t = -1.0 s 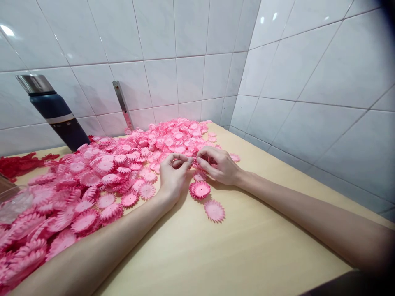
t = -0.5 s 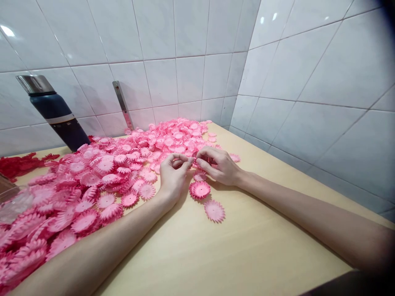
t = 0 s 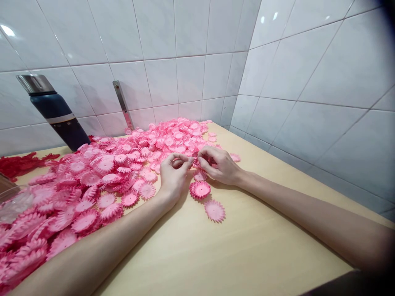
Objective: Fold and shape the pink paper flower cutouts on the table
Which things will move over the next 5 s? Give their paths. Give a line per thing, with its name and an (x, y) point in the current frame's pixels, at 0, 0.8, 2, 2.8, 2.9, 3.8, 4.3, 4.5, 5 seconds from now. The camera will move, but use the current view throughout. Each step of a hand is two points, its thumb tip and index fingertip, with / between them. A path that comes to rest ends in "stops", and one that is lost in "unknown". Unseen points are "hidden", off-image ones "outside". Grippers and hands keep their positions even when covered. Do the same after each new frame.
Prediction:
pink paper flower cutout stack: (194, 161) (194, 160) (191, 164) (193, 162) (193, 162) (186, 164) (194, 159) stops
left hand: (195, 158)/(187, 161) (188, 160)/(193, 153) (190, 158)/(184, 160) (194, 162)/(190, 160) (194, 163)/(189, 160) (187, 158)/(186, 155) (197, 155)/(192, 151) (199, 157)/(197, 156) (197, 156)/(196, 158)
right hand: (201, 159)/(201, 162) (204, 159)/(205, 161) (204, 158)/(210, 163) (199, 161)/(200, 158) (200, 162)/(199, 161) (216, 137)/(219, 137) (200, 159)/(198, 160) (200, 160)/(197, 162) (198, 164)/(197, 164)

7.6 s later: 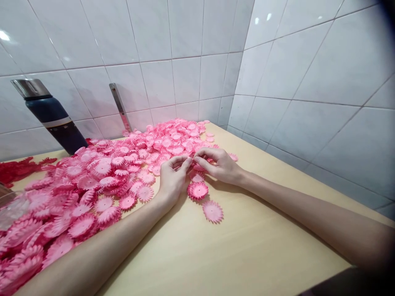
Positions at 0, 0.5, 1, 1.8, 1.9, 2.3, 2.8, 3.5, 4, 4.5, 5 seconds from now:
pink paper flower cutout stack: (193, 161) (192, 162) (192, 163) (192, 162) (192, 162) (189, 164) (193, 162) (184, 166) (189, 162) (192, 161) (193, 160)
left hand: (195, 159)/(193, 160) (193, 160)/(194, 162) (193, 160)/(194, 162) (193, 159)/(184, 155) (193, 159)/(182, 155) (188, 159)/(186, 157) (197, 162)/(190, 161) (178, 158)/(174, 158) (187, 155)/(189, 155) (195, 159)/(191, 157) (195, 158)/(195, 156)
right hand: (196, 160)/(193, 164) (196, 160)/(194, 164) (195, 162)/(194, 165) (198, 160)/(196, 163) (198, 160)/(197, 162) (204, 154)/(204, 155) (196, 162)/(200, 164) (203, 162)/(211, 170) (195, 162)/(196, 157) (195, 162)/(195, 164) (197, 164)/(196, 166)

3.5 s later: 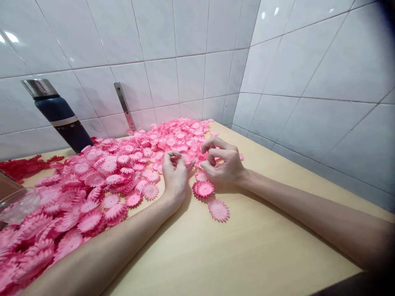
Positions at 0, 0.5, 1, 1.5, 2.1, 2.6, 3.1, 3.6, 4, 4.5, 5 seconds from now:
pink paper flower cutout stack: (189, 164) (194, 160) (197, 159) (198, 158) (200, 158) (198, 157) (198, 160) (194, 164) (197, 162) stops
left hand: (183, 156)/(179, 156) (192, 152)/(194, 153) (200, 157)/(196, 155) (201, 156)/(200, 154) (204, 160)/(200, 156) (198, 156)/(191, 152) (199, 159)/(191, 156) (190, 161)/(187, 159) (196, 158)/(195, 158) (200, 159)/(191, 158) (197, 159)/(189, 163)
right hand: (209, 160)/(217, 168) (201, 160)/(202, 155) (201, 160)/(200, 162) (202, 162)/(201, 164) (205, 162)/(202, 164) (210, 156)/(210, 159) (203, 159)/(206, 164) (208, 158)/(210, 162) (206, 162)/(200, 162) (205, 160)/(203, 154) (210, 154)/(207, 152)

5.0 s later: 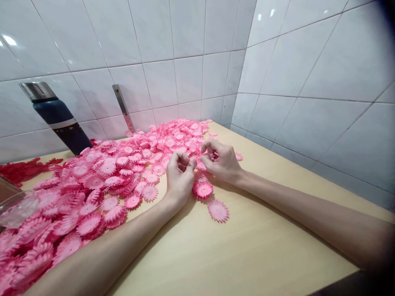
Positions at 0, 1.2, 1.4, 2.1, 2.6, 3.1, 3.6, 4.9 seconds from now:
left hand: (196, 160)/(188, 164) (198, 157)/(192, 155) (198, 158)/(192, 156) (199, 158)/(193, 157) (199, 157)/(190, 156) (189, 160)/(188, 158) (196, 157)/(196, 157) (200, 159)/(201, 159)
right hand: (209, 155)/(206, 153) (200, 161)/(199, 164) (200, 160)/(199, 163) (202, 160)/(200, 162) (200, 159)/(198, 163) (203, 157)/(203, 161) (201, 159)/(200, 163) (201, 159)/(200, 163)

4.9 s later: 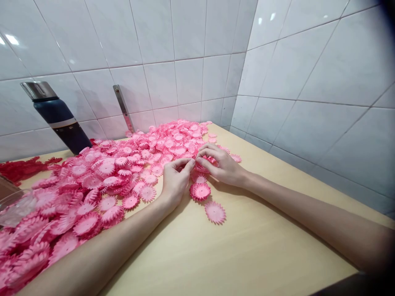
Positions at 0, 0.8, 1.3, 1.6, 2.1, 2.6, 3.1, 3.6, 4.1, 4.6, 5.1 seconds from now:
pink paper flower cutout stack: (196, 160) (194, 161) (195, 161) (195, 161) (191, 164) (190, 164) (194, 162) (194, 162) (185, 165) (192, 162) (194, 162)
left hand: (198, 161)/(199, 160) (190, 158)/(191, 159) (191, 161)/(193, 158) (198, 163)/(193, 161) (189, 163)/(188, 160) (189, 163)/(184, 155) (194, 162)/(190, 160) (194, 162)/(190, 159) (184, 161)/(184, 160) (191, 155)/(193, 154) (196, 159)/(191, 154)
right hand: (199, 160)/(198, 164) (204, 159)/(205, 162) (203, 160)/(204, 163) (198, 161)/(203, 166) (202, 160)/(207, 163) (203, 161)/(208, 165) (199, 163)/(199, 161) (205, 156)/(203, 155) (218, 142)/(215, 140) (196, 163)/(194, 163) (198, 163)/(195, 163)

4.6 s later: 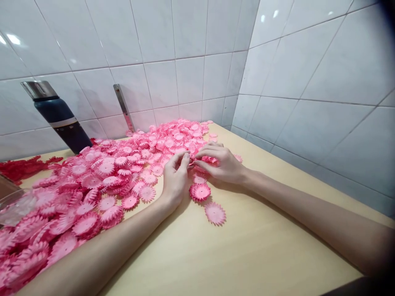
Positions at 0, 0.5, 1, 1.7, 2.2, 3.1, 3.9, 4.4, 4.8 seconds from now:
left hand: (191, 155)/(193, 153) (195, 159)/(191, 154) (196, 159)/(192, 155) (186, 160)/(189, 158) (196, 160)/(194, 158) (195, 160)/(191, 158) (188, 162)/(185, 159) (191, 165)/(190, 158) (198, 162)/(193, 160)
right hand: (196, 163)/(194, 163) (198, 163)/(195, 163) (198, 161)/(195, 164) (199, 158)/(199, 162) (197, 159)/(196, 163) (200, 159)/(201, 163) (204, 158)/(209, 164) (203, 164)/(195, 165) (202, 161)/(198, 160)

